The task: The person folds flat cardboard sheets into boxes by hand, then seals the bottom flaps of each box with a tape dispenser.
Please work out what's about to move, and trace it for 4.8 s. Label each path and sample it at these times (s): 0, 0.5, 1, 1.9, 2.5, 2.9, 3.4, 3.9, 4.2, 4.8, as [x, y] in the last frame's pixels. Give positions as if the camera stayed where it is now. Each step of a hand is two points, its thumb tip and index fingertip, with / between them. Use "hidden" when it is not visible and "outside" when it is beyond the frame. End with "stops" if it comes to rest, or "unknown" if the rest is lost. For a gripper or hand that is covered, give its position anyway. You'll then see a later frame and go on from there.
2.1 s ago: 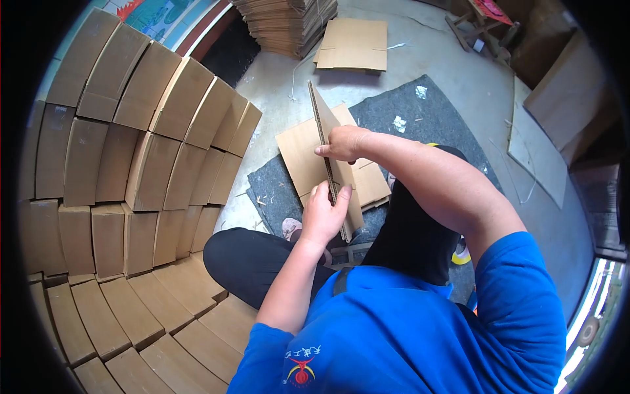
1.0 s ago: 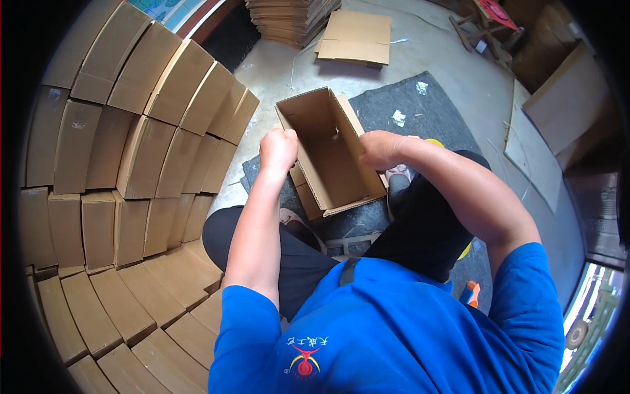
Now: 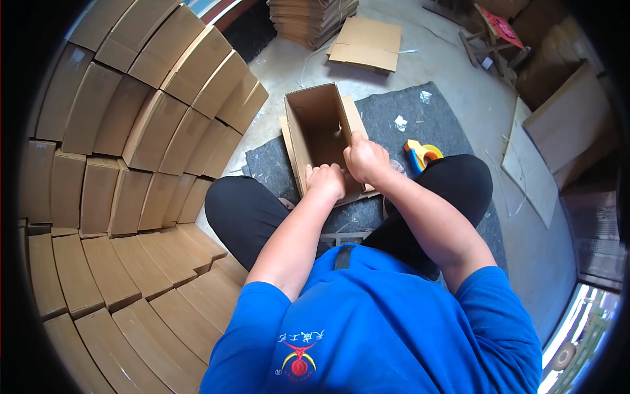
brown cardboard box: [323, 141] [327, 148] [323, 150] [327, 150] [332, 151] [333, 154] [332, 153] [332, 145] [335, 148] [316, 147]
left hand: [342, 173]/[334, 173] [324, 97]/[319, 72] [340, 133]/[335, 119] [334, 141]/[318, 122] [324, 113]/[314, 97] [323, 113]/[313, 100] [320, 111]/[310, 99] [333, 153]/[326, 139] [323, 164]/[328, 148] [316, 150]/[317, 144]
right hand: [351, 148]/[356, 144] [353, 145]/[359, 141] [352, 146]/[357, 139] [340, 170]/[339, 131] [340, 168]/[342, 131] [341, 190]/[338, 143] [343, 198]/[333, 157] [342, 195]/[336, 159] [329, 135]/[326, 99] [431, 154]/[436, 157]

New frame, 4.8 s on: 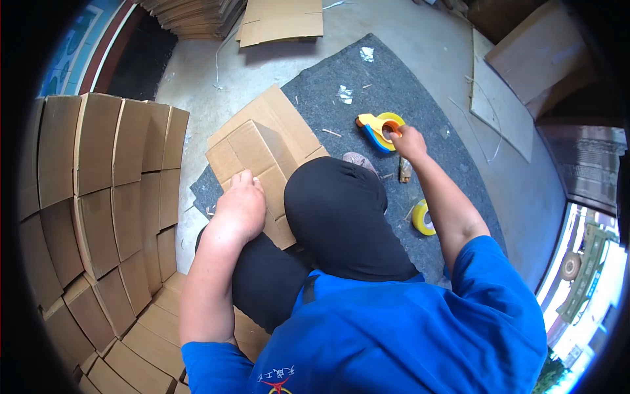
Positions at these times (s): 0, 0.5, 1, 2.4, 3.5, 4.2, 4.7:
brown cardboard box: [254, 172] [257, 172] [258, 165] [278, 175] [278, 175] [280, 174] [256, 173]
blue and orange tape dispenser: [381, 131] [383, 129] [369, 114] [325, 158] [294, 109] [303, 113] [302, 115]
left hand: [252, 202]/[251, 189] [272, 199]/[258, 180] [260, 205]/[252, 183] [196, 190]/[243, 195] [191, 166]/[193, 169] [219, 165]/[225, 161] [211, 131]/[211, 129]
right hand: [391, 133]/[397, 133] [378, 148]/[386, 140] [378, 150]/[379, 127] [348, 219]/[337, 178] [261, 110]/[298, 99] [277, 105]/[304, 100] [279, 104]/[305, 102]

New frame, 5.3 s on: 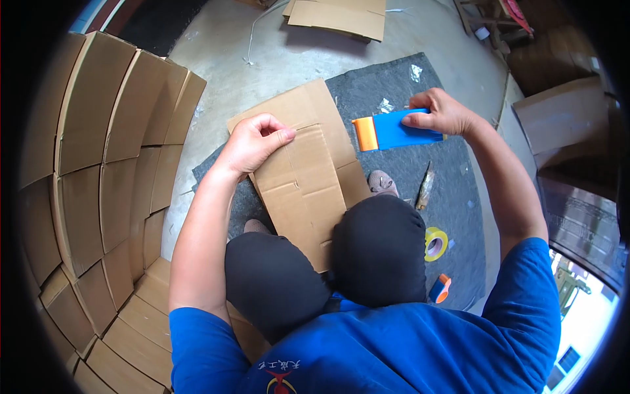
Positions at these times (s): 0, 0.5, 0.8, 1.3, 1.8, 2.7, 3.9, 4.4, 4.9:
brown cardboard box: [300, 189] [298, 189] [296, 189] [285, 186] [323, 266] [323, 266] [316, 238] [321, 227] [319, 223]
blue and orange tape dispenser: [396, 130] [360, 141] [392, 139] [391, 148] [458, 242] [412, 261] [394, 232] [411, 219] [403, 225]
left hand: [294, 135]/[287, 137] [291, 134]/[285, 135] [253, 122]/[263, 124] [250, 158]/[241, 153] [317, 249]/[364, 215] [269, 273]/[274, 273] [361, 260]/[328, 222] [358, 257]/[327, 219] [354, 257]/[327, 218]
right hand: [405, 120]/[418, 122] [369, 134]/[386, 132] [351, 153]/[355, 149] [352, 155]/[358, 156] [494, 267]/[484, 222] [421, 268]/[435, 244] [401, 236]/[409, 219] [415, 222]/[427, 204] [376, 243]/[382, 226]

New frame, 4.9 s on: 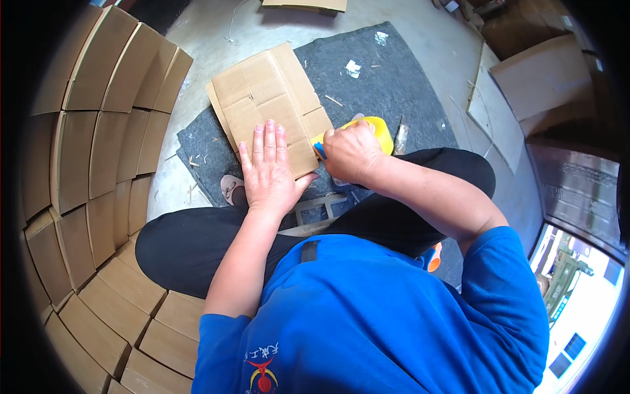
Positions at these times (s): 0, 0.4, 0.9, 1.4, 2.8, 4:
brown cardboard box: [264, 116] [277, 112] [282, 113] hidden [275, 120] [280, 111]
blue and orange tape dispenser: [359, 138] [373, 158] [362, 152] [374, 145] [352, 168] [393, 107]
right hand: [333, 157]/[339, 142] [338, 169]/[332, 139] [326, 165]/[314, 134] [339, 157]/[330, 123] [329, 192]/[324, 177] [381, 117]/[389, 109]

